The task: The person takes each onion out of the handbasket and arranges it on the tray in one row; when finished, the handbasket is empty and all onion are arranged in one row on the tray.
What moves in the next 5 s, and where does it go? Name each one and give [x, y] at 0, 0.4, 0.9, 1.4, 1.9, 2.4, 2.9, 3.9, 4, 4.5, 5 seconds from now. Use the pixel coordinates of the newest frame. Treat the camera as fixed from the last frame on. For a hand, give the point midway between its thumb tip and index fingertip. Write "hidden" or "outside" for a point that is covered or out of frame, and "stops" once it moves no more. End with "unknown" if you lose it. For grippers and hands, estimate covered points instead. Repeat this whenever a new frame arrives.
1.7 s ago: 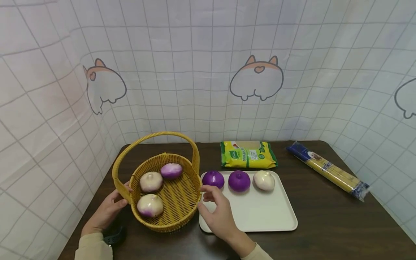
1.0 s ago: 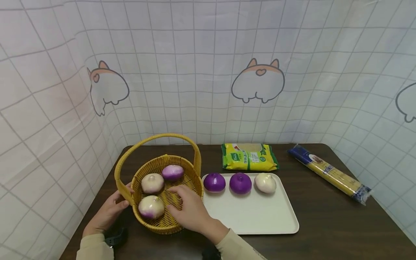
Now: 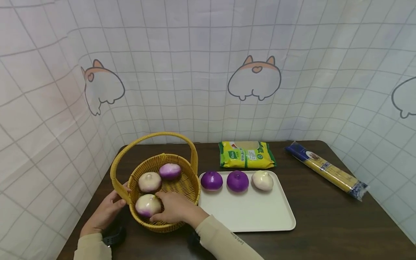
white onion with purple base: [148, 206] [149, 207] [151, 211] [155, 211] [158, 202] [161, 199] [178, 201] [209, 189] [212, 189] [216, 194] [217, 200]
right hand: [155, 203] [155, 205] [155, 207] [156, 205] [159, 199] [162, 195] [178, 196] [208, 183] [210, 183] [215, 189] [214, 196]

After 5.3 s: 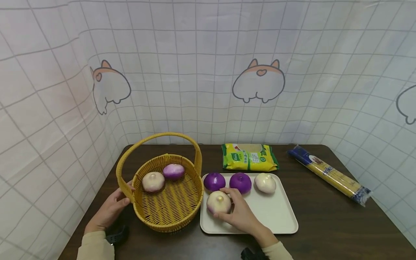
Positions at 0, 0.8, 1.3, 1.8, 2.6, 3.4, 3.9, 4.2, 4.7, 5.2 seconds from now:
right hand: [216, 199] [214, 201] [214, 202] [214, 201] [220, 189] [193, 188] [171, 182] [170, 176] [164, 173] [167, 160]

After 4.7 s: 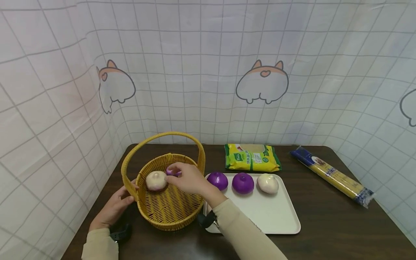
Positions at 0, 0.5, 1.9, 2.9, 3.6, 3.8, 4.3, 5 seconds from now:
purple onion: [173, 172] [174, 171] [175, 179] [168, 180] [168, 177] [170, 179] [178, 177] [202, 176]
right hand: [168, 172] [170, 159] [174, 175] [166, 178] [167, 175] [169, 176] [178, 175] [201, 174]

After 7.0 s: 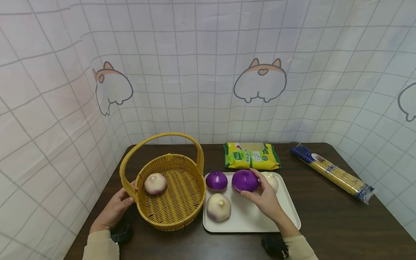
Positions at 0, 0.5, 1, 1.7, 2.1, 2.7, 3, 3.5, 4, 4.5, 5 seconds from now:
purple onion: [245, 181] [248, 186] [248, 194] [247, 204] stops
right hand: [244, 177] [246, 182] [245, 189] [245, 200] [245, 202] [246, 201] [245, 201] [250, 195] [255, 183] [238, 178] [199, 181]

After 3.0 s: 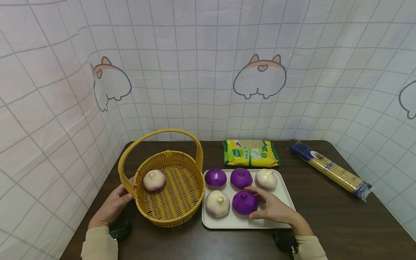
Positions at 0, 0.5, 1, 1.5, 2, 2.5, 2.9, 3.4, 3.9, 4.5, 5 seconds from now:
white onion with purple base: [154, 181] [154, 181] [154, 181] [154, 181] [154, 181] [154, 181] [154, 181] [154, 181] [153, 181] [154, 181] [152, 190]
right hand: [244, 198] [249, 192] [254, 181] [237, 175] [198, 178] [172, 183] [161, 177] [159, 175] [156, 174] [158, 178] [155, 187]

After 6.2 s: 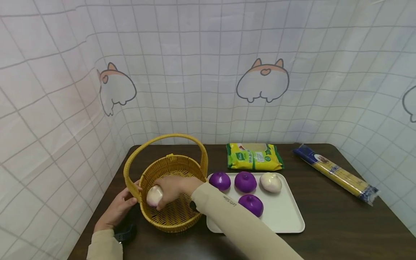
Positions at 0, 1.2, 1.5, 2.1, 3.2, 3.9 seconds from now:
white onion with purple base: [155, 196] [200, 178] [217, 173] [249, 173] [281, 185] [289, 198]
right hand: [157, 193] [199, 175] [214, 170] [246, 169] [277, 182] [285, 194]

